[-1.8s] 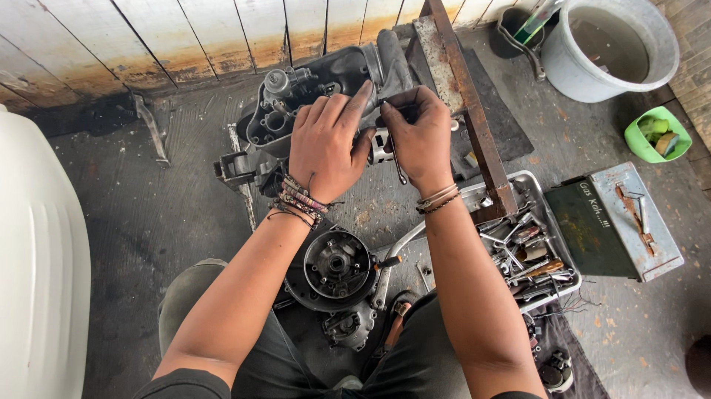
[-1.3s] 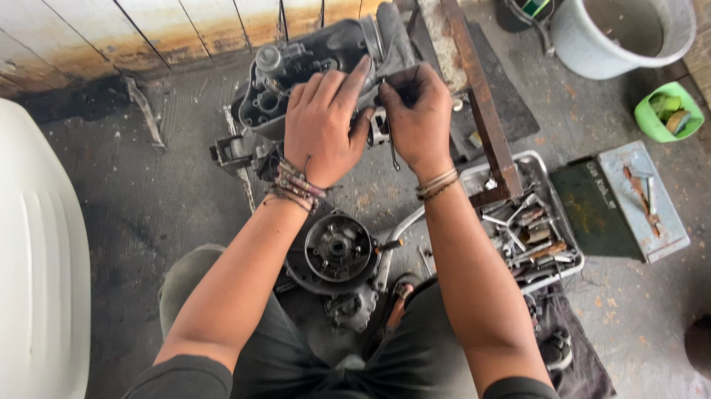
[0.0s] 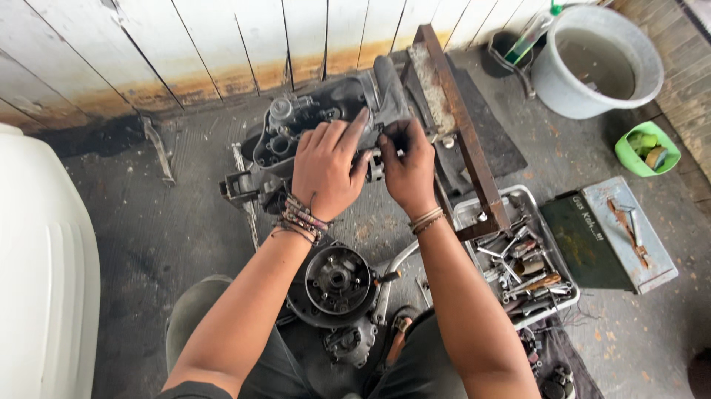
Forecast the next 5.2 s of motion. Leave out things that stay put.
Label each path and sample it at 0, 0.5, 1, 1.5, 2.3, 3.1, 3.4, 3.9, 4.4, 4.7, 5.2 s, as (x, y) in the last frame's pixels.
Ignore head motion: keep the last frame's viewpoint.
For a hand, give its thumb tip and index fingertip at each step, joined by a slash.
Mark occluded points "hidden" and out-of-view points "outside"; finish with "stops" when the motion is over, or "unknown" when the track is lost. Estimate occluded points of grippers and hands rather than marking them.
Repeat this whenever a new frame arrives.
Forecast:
small silver combination wrench: (387, 164) (391, 165) (388, 164) (387, 161) (393, 163) (388, 162) (386, 159) (397, 159) (394, 167) (400, 160) (392, 163)
right hand: (389, 133)/(391, 135) (382, 128)/(388, 128) (381, 128)/(385, 127) (382, 132)/(391, 129) (387, 126)/(392, 125) (384, 131)/(388, 127) (383, 130)/(390, 127) (391, 135)/(396, 129) (385, 131)/(389, 126) stops

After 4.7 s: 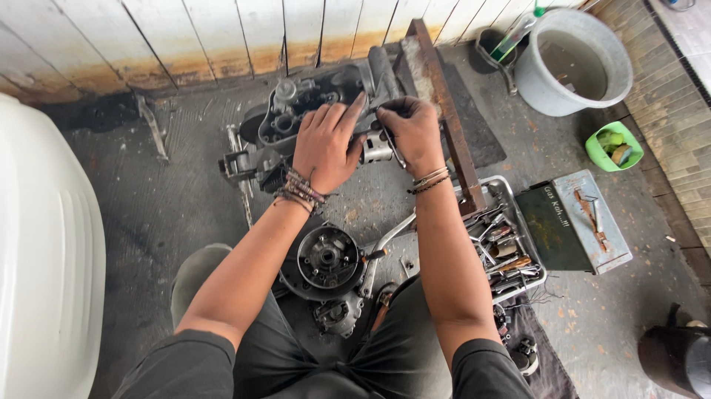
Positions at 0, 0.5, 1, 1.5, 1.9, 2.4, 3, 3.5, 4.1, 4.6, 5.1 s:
right hand: (378, 110)/(382, 107) (380, 116)/(382, 112) (380, 120)/(383, 116) (384, 122)/(385, 116) (379, 117)/(381, 113) (380, 121)/(384, 116) (381, 120)/(382, 114) (380, 112)/(380, 111) (375, 109)/(376, 108) (381, 120)/(384, 115) (395, 117)/(399, 106)

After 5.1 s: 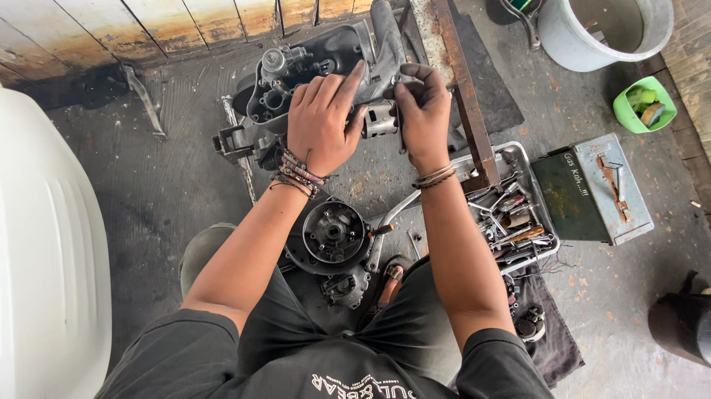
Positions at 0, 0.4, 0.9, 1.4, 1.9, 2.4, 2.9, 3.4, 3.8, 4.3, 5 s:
small silver combination wrench: (399, 116) (389, 118) (385, 121) (387, 119) (390, 124) (387, 123) (385, 117) (385, 121) (382, 120) (379, 121) (376, 121)
right hand: (398, 86)/(402, 72) (384, 85)/(379, 75) (381, 90)/(377, 71) (389, 97)/(379, 70) (383, 97)/(390, 79) (380, 92)/(386, 74) (385, 94)/(381, 71) (385, 100)/(385, 72) (382, 96)/(384, 74) stops

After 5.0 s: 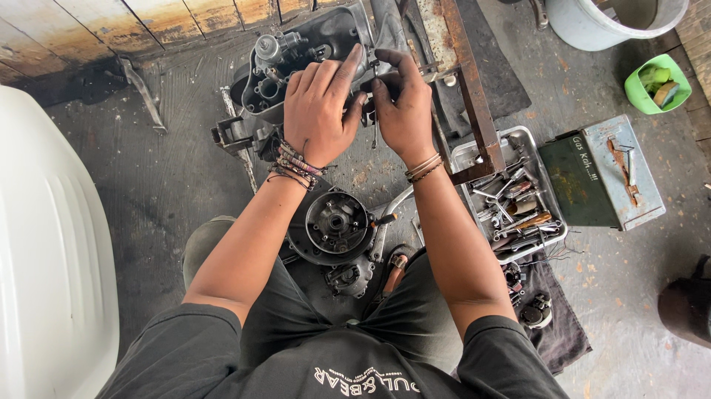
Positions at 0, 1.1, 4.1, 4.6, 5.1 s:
small silver combination wrench: (374, 106) (377, 107) (607, 135) (397, 109) (380, 99)
left hand: (362, 90)/(358, 47) (363, 96)/(357, 46) outside (365, 50)/(362, 22) (352, 61)/(356, 42)
right hand: (378, 84)/(377, 58) (381, 83)/(383, 51) outside (391, 77)/(390, 54) (378, 71)/(379, 64)

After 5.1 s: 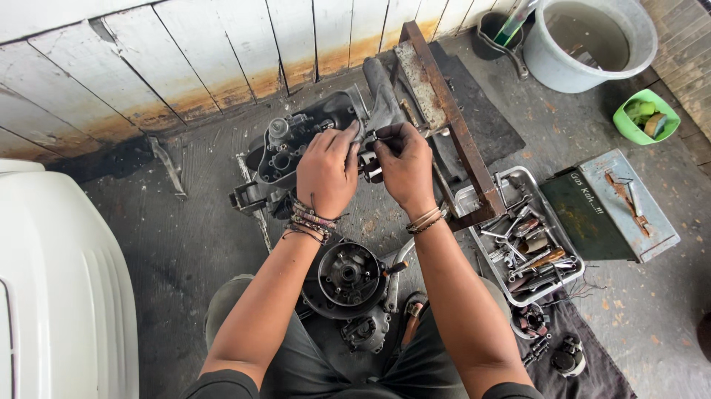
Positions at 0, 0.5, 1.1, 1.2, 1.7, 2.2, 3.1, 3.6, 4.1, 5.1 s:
small silver combination wrench: (382, 166) (379, 164) (384, 171) (385, 171) (381, 166) (391, 154) (423, 150) (400, 155) (400, 136) (388, 163)
right hand: (378, 144)/(379, 137) (379, 143)/(382, 136) (379, 145)/(382, 137) (376, 141)/(379, 135) (377, 137)/(378, 131) (386, 134)/(389, 125) (404, 132)/(391, 123) (378, 143)/(375, 132) (382, 134)/(380, 130) (373, 149)/(371, 137)

